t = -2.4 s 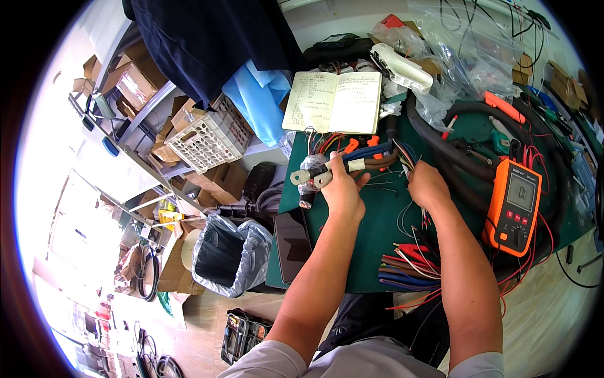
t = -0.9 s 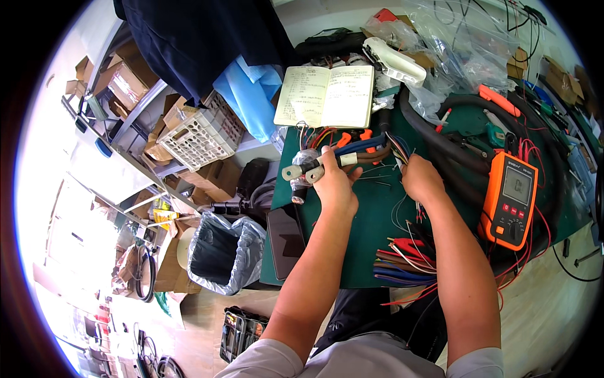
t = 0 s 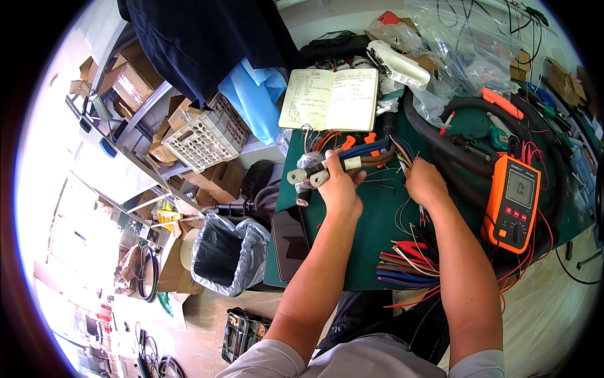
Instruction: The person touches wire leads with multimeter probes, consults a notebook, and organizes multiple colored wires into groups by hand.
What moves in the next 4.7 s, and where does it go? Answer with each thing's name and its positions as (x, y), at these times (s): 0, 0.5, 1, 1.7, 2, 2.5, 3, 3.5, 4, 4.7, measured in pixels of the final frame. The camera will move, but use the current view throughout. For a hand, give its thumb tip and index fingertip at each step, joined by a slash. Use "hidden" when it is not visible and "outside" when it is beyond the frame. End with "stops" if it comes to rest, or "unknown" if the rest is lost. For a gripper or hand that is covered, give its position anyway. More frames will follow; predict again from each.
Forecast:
thick blue and brown cables with metal lugs: (351, 161) (351, 160) (351, 160) (351, 161) (350, 160) (348, 165) (348, 166) (355, 163) (359, 180) (359, 180)
bundle of thin multicolored wires: (408, 163) (408, 162) (408, 162) (408, 162) (408, 162) (408, 162) (407, 162) (408, 162) (408, 163) (417, 173)
left hand: (329, 151)/(342, 151) (329, 152)/(341, 150) (331, 150)/(341, 151) (330, 152)/(342, 149) (329, 152)/(341, 150) (328, 158)/(339, 158) (328, 157)/(353, 165) (321, 162)/(376, 163) (355, 114)/(388, 120) (406, 166)/(402, 164)

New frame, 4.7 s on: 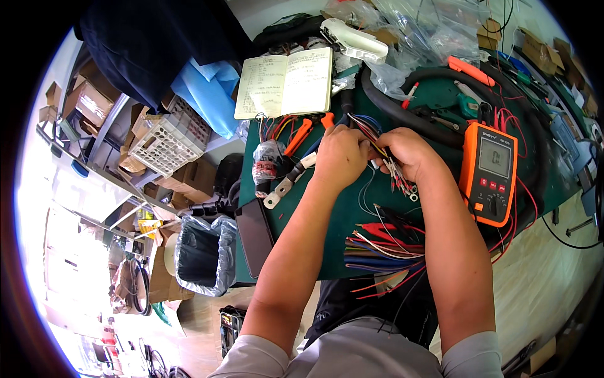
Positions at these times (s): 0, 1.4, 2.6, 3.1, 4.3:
yellow wire with ring terminal: (375, 146) (376, 150) (333, 136) (334, 141) hidden
left hand: (367, 143)/(363, 142) (365, 149)/(364, 137) (313, 128)/(317, 127) (323, 130)/(329, 130) (370, 161)/(366, 149)
right hand: (376, 141)/(371, 148) (378, 136)/(373, 147) (381, 144)/(382, 154) (379, 145)/(383, 153) (374, 148)/(378, 156)

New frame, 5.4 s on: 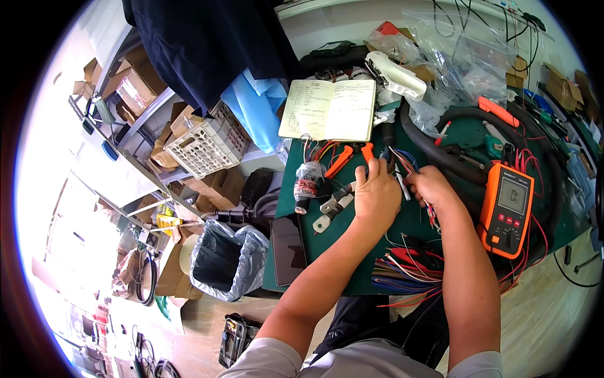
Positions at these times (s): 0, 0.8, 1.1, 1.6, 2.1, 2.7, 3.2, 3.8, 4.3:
bundle of thin multicolored wires: (412, 172) (411, 174) (412, 173) (412, 173) (412, 174) (412, 181) (413, 186) (415, 192) (418, 190)
thin wires with white sleeves: (403, 185) (404, 188) (403, 188) (402, 186) (399, 186) (402, 180) (397, 209) (388, 208) (385, 198)
left hand: (389, 189)/(384, 182) (395, 189)/(394, 186) (396, 192)/(394, 193) (397, 178)/(396, 176) (398, 179)/(396, 176) (396, 176)/(396, 171) (409, 182)/(410, 192) (413, 192)/(412, 189) (413, 194)/(413, 196)

